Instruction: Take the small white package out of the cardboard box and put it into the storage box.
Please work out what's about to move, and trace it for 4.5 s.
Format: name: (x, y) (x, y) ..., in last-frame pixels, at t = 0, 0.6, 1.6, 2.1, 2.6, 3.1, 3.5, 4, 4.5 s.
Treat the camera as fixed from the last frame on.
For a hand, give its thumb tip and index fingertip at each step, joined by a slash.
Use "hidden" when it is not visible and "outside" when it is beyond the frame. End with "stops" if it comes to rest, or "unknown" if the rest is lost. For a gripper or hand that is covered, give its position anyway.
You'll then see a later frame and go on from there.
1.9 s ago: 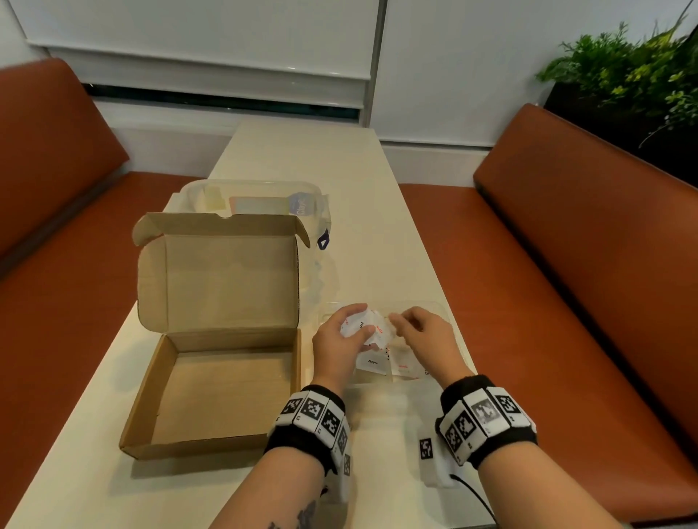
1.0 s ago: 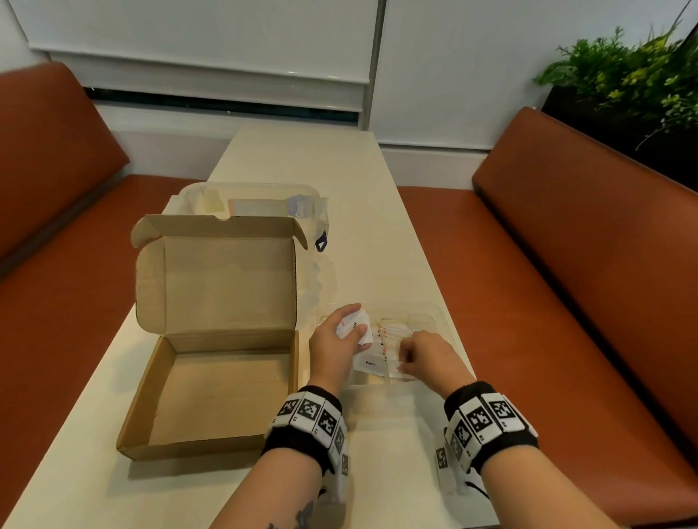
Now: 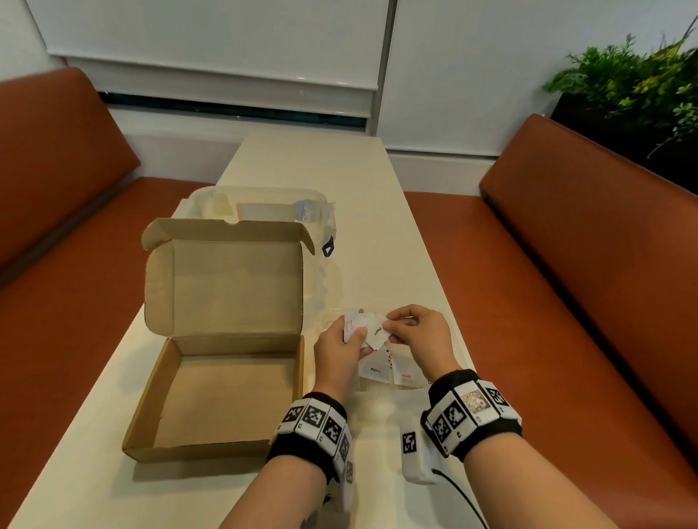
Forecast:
bunch of small white packets: (363, 328) (357, 326) (350, 323) (354, 325) (359, 329) (355, 324) (344, 318) (358, 326) (371, 336)
small white packet: hidden hidden hidden hidden hidden (378, 320) (383, 337) (408, 359) (404, 363)
left hand: (360, 327)/(360, 314) (357, 326)/(356, 315) (349, 324)/(348, 311) (351, 324)/(353, 310) (356, 326)/(358, 308) (360, 327)/(365, 318) (347, 319)/(351, 306) (356, 326)/(371, 331) (370, 332)/(381, 338)
right hand: (386, 324)/(388, 319) (381, 331)/(384, 327) (365, 361)/(363, 354) (368, 360)/(379, 339) (385, 325)/(379, 324) (389, 321)/(391, 320) (382, 336)/(387, 339) (411, 371)/(411, 371) (404, 371)/(420, 371)

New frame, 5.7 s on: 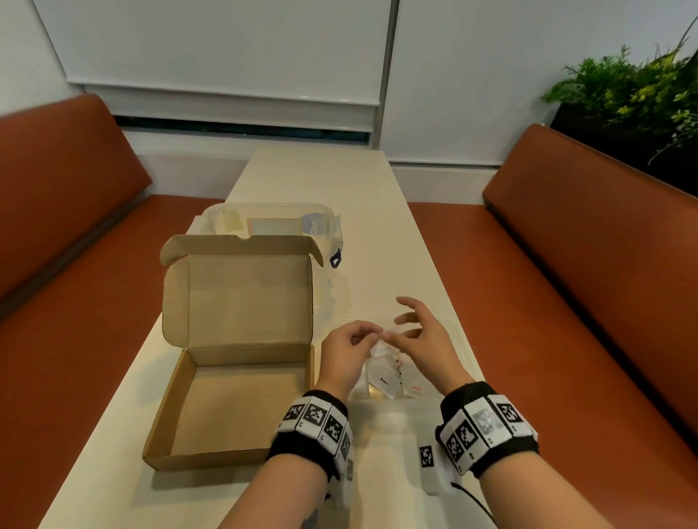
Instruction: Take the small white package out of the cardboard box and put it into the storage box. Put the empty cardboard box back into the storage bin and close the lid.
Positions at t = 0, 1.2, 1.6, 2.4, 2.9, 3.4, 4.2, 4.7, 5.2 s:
brown cardboard box: (239, 354) (239, 354) (239, 354) (239, 354) (239, 347) (220, 347) (224, 373) (242, 362) (218, 345)
bunch of small white packets: (381, 345) (411, 375) (416, 379) hidden hidden hidden hidden hidden hidden
left hand: (375, 334)/(382, 331) (333, 358)/(333, 315) (330, 360)/(332, 319) (264, 278)/(269, 277) (147, 264)/(143, 270) (96, 256)/(171, 272) (145, 333)/(155, 325) (172, 337)/(186, 353) (130, 345)/(141, 349)
right hand: (384, 335)/(392, 306) (421, 389)/(427, 382) (468, 363)/(463, 334) (343, 299)/(342, 292) (293, 264)/(313, 265) (329, 244)/(290, 266) (297, 328)/(288, 344) (300, 362)/(306, 357) (266, 345)/(289, 340)

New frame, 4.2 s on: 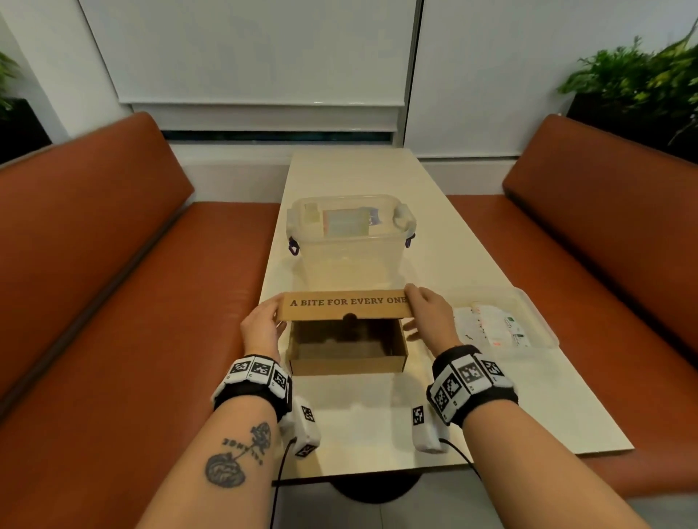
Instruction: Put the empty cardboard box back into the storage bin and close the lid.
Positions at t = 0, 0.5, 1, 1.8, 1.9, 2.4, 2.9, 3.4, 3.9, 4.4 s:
brown cardboard box: (347, 329) (347, 326) (331, 311) (350, 182) (351, 189) (348, 214) (349, 226) (347, 219) (355, 221) (355, 221)
shallow clear plastic storage box: (493, 325) (493, 325) (493, 325) (493, 325) (493, 325) (493, 325) (493, 325) (493, 325) (483, 319) (435, 322)
left hand: (282, 300)/(288, 294) (296, 305)/(299, 321) (269, 310)/(279, 314) (298, 189)/(301, 182) (302, 194)/(305, 186) (316, 219)/(305, 204) (317, 226)/(317, 232) (389, 215)/(386, 209) (415, 291)/(415, 295) (366, 294)/(365, 300)
right hand: (409, 287)/(400, 303) (402, 321)/(400, 319) (374, 307)/(386, 305) (395, 174)/(394, 170) (395, 179)/(392, 176) (390, 217)/(385, 198) (379, 224)/(377, 227) (432, 205)/(429, 202) (529, 294)/(521, 285) (482, 297)/(470, 285)

